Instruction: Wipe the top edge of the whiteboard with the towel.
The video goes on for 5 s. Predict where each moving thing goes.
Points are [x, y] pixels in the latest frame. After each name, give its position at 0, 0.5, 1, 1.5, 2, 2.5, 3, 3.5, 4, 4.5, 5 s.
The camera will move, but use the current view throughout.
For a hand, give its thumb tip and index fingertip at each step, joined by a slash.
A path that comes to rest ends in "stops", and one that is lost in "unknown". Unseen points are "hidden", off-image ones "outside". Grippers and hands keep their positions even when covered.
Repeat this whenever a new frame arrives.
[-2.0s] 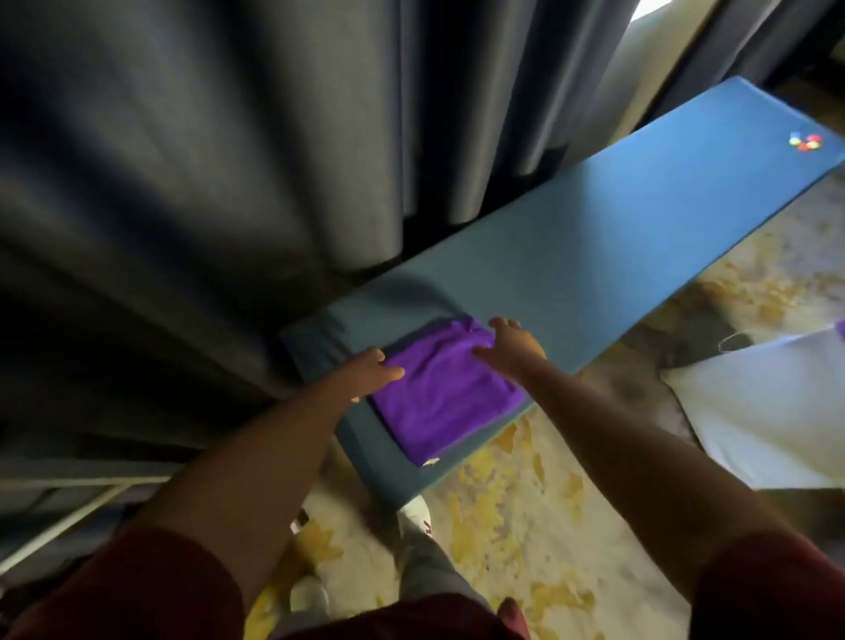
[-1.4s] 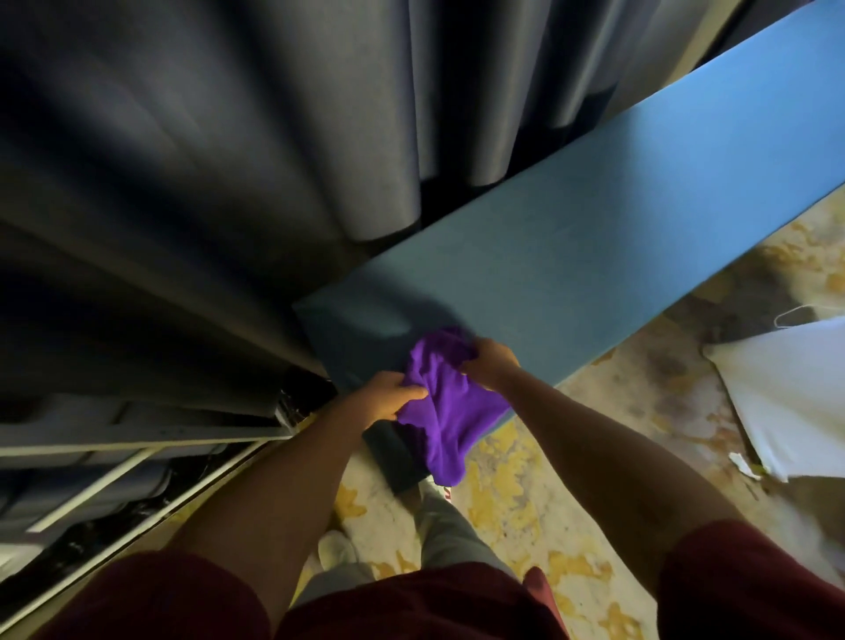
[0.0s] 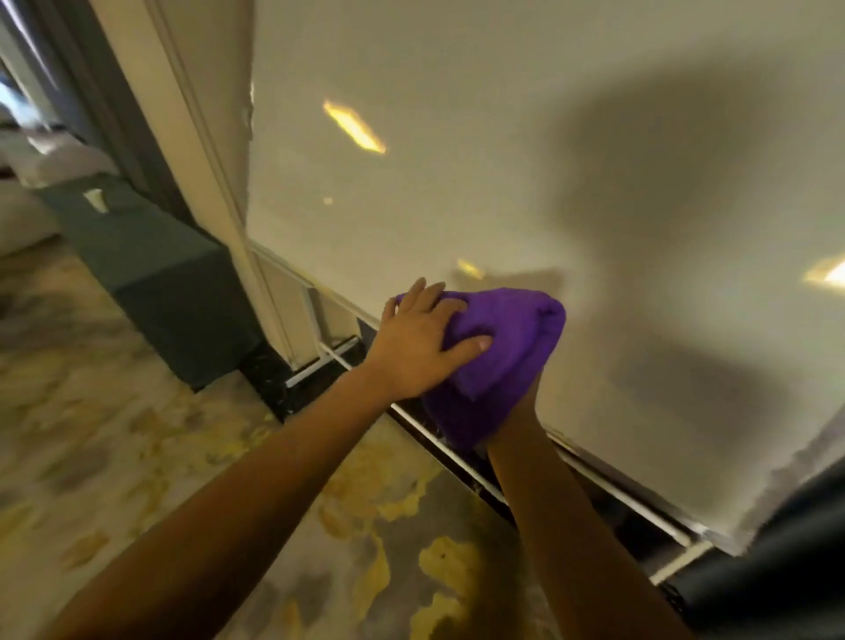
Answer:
purple towel: [495, 356] [286, 254] [232, 196] [245, 66] outside outside outside outside outside outside outside
left hand: [492, 339]/[469, 307] [253, 231]/[247, 231] [192, 169]/[215, 186] [221, 31]/[229, 37] [239, 1]/[242, 11] [264, 12]/[265, 14] [282, 24]/[282, 6] [277, 4]/outside [267, 2]/outside [245, 2]/outside [228, 18]/outside

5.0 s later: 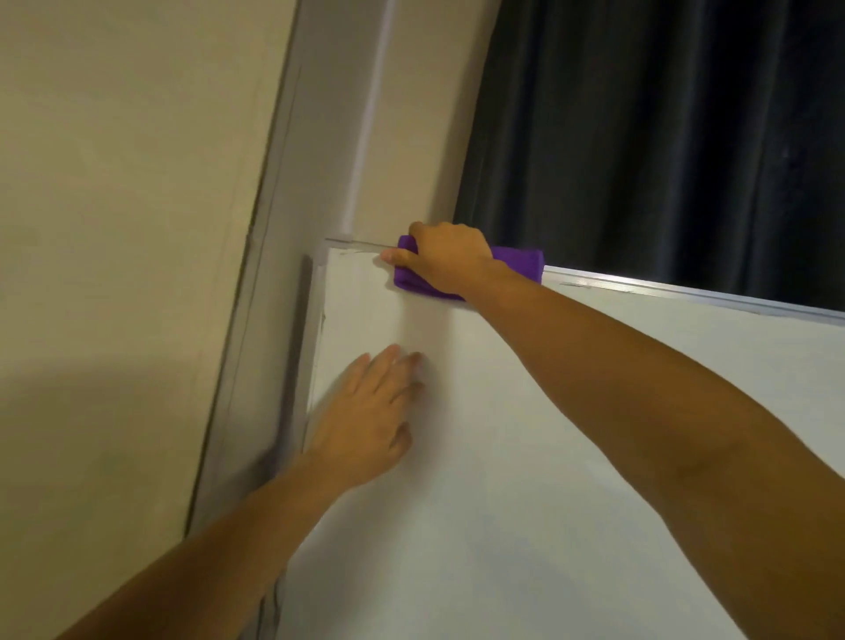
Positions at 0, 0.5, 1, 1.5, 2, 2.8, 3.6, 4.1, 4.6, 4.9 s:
purple towel: [459, 269] [413, 262] [559, 289] [756, 318] [684, 308] outside outside outside outside outside
left hand: [404, 427]/[415, 386] [476, 406]/[477, 355] [480, 401]/[489, 352] [477, 400]/[489, 352] [803, 499]/[789, 449] [813, 493]/[819, 440] outside outside outside outside
right hand: [385, 251]/[424, 245] [341, 242]/[378, 242] [497, 265]/[510, 263] [691, 296]/[700, 292] [628, 287]/[628, 277] outside outside outside outside outside

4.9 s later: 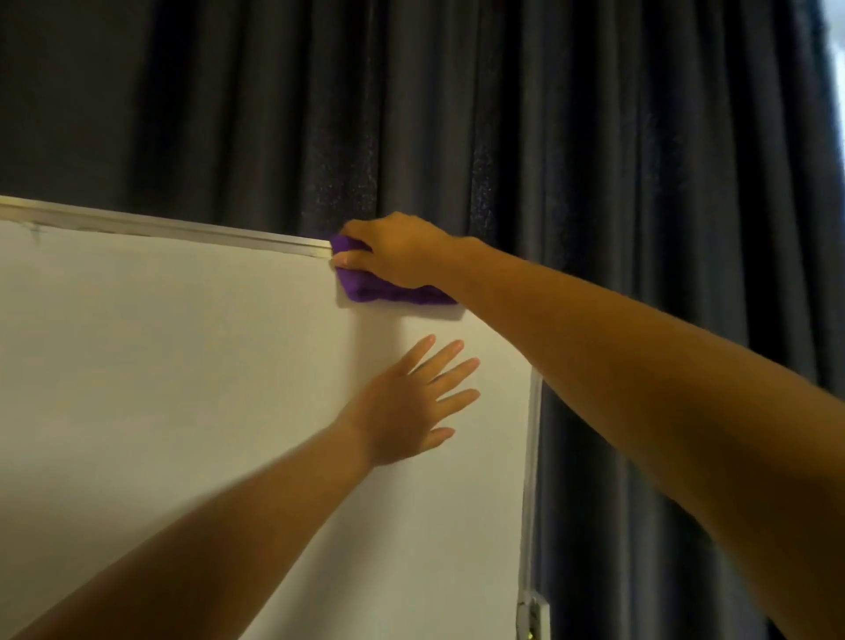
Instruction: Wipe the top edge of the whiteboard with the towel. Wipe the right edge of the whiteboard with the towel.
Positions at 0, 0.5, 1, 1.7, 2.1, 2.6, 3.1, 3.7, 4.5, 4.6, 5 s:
purple towel: [391, 277] [545, 285] [540, 289] [528, 328] [527, 330] [533, 444] [522, 447] [516, 526] [544, 557] [532, 526] [508, 577]
left hand: [452, 426]/[474, 379] [450, 421]/[465, 386] [502, 376]/[498, 353] [491, 375]/[492, 353] [494, 376]/[487, 336] [498, 376]/[498, 330] [487, 399]/[485, 349] [481, 396]/[473, 347] [485, 410]/[462, 380] [484, 435]/[466, 405] [473, 468]/[443, 433]
right hand: [339, 258]/[350, 247] [487, 280]/[488, 270] [537, 263]/[526, 262] [530, 276]/[527, 283] [533, 268]/[516, 276] [532, 381]/[515, 392] [525, 386]/[509, 390] [513, 461]/[501, 468] [513, 475]/[520, 503] [513, 445]/[512, 473] [485, 522]/[466, 513]

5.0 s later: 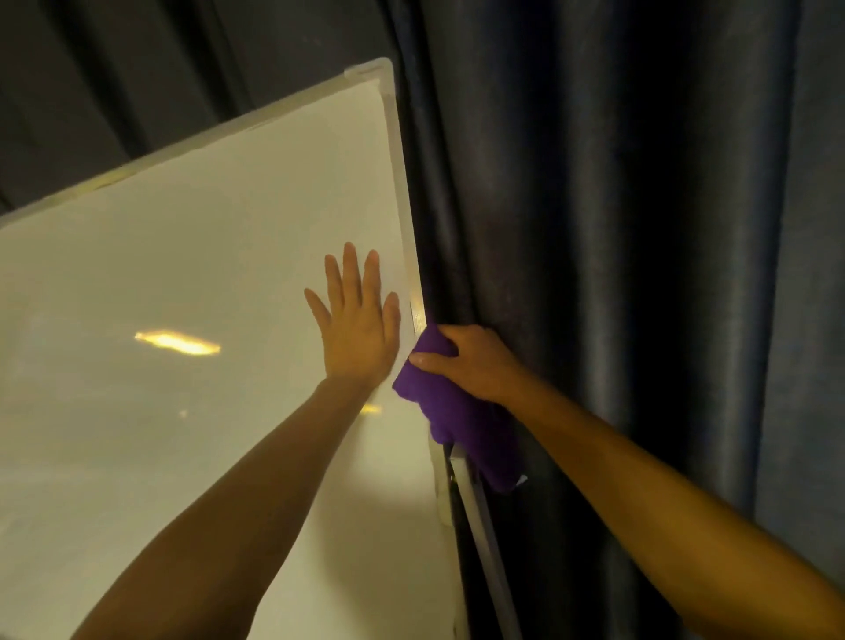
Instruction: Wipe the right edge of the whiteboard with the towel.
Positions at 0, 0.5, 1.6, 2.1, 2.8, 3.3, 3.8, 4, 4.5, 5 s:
purple towel: [457, 406] [524, 403] [491, 613] [470, 488] outside [491, 604] [452, 601] [433, 620] [425, 584] outside
left hand: [395, 291]/[369, 252] [415, 292]/[382, 253] [421, 358]/[411, 313] [438, 380]/[415, 328] [438, 384]/[416, 336] [445, 387]/[421, 336] [421, 469]/[424, 402] [409, 488]/[412, 414] [413, 478]/[412, 405] [423, 464]/[410, 402]
right hand: [414, 351]/[424, 338] [511, 343]/[502, 348] [505, 551]/[499, 556] [488, 447]/[481, 447] [532, 605]/[516, 622] [501, 587]/[475, 586] [449, 551]/[470, 538] [442, 578]/[470, 568] [434, 543]/[461, 531] outside

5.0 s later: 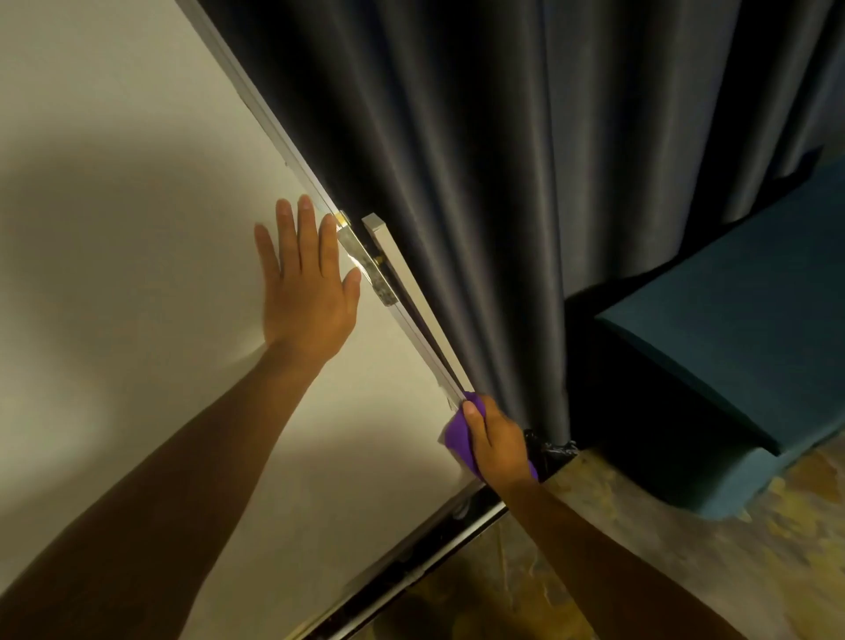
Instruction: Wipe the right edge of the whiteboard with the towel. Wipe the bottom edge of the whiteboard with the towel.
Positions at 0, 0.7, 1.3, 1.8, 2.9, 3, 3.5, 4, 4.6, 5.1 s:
purple towel: [470, 438] [434, 386] [467, 506] [414, 546] [313, 636] outside outside outside outside outside
left hand: [357, 264]/[312, 205] [358, 267]/[315, 206] [409, 450]/[429, 402] [422, 453]/[439, 397] [234, 628]/[266, 589] [235, 621]/[255, 587] outside/[243, 616] outside outside outside
right hand: [467, 406]/[470, 411] [434, 359]/[437, 358] [500, 461]/[483, 462] [455, 503]/[434, 509] [347, 592]/[336, 594] [312, 625]/[304, 625] outside outside outside outside

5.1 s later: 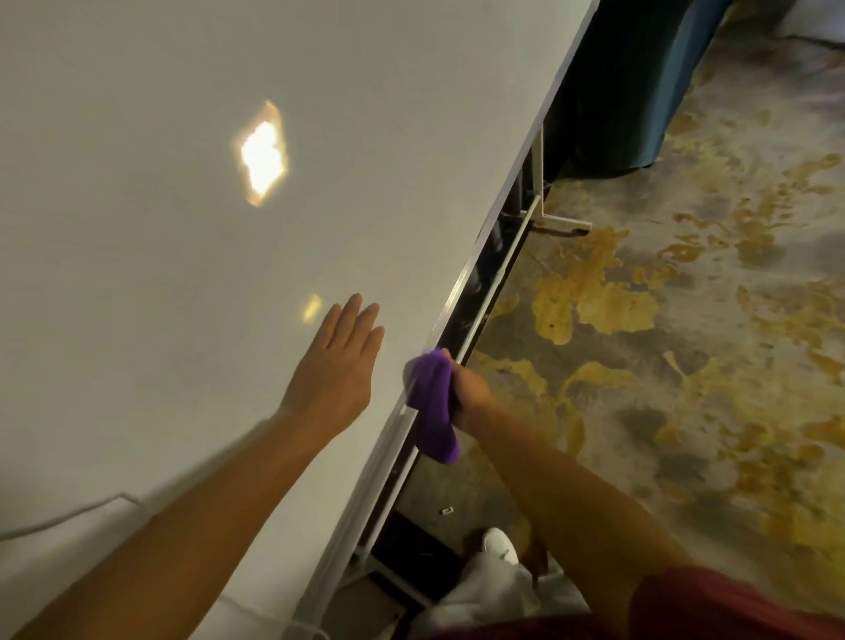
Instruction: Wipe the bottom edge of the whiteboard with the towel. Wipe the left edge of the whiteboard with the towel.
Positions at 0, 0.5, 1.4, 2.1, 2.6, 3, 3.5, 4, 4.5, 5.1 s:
purple towel: [433, 402] [363, 548] outside [363, 564] [387, 394] [323, 519] outside [354, 448] [23, 353] outside
left hand: [365, 359]/[376, 316] [342, 386]/[364, 348] [253, 531]/[271, 475] [259, 524]/[272, 470] [261, 517]/[264, 463] [225, 529]/[222, 476] [211, 576]/[224, 515] [232, 565]/[230, 507] [220, 606]/[230, 558] [173, 589]/[171, 546]
right hand: [438, 356]/[425, 374] [373, 495]/[347, 515] [316, 573]/[296, 604] [356, 516]/[352, 526] [388, 457]/[370, 438] [318, 599]/[307, 579] outside [365, 496]/[351, 488] outside/[2, 348] outside

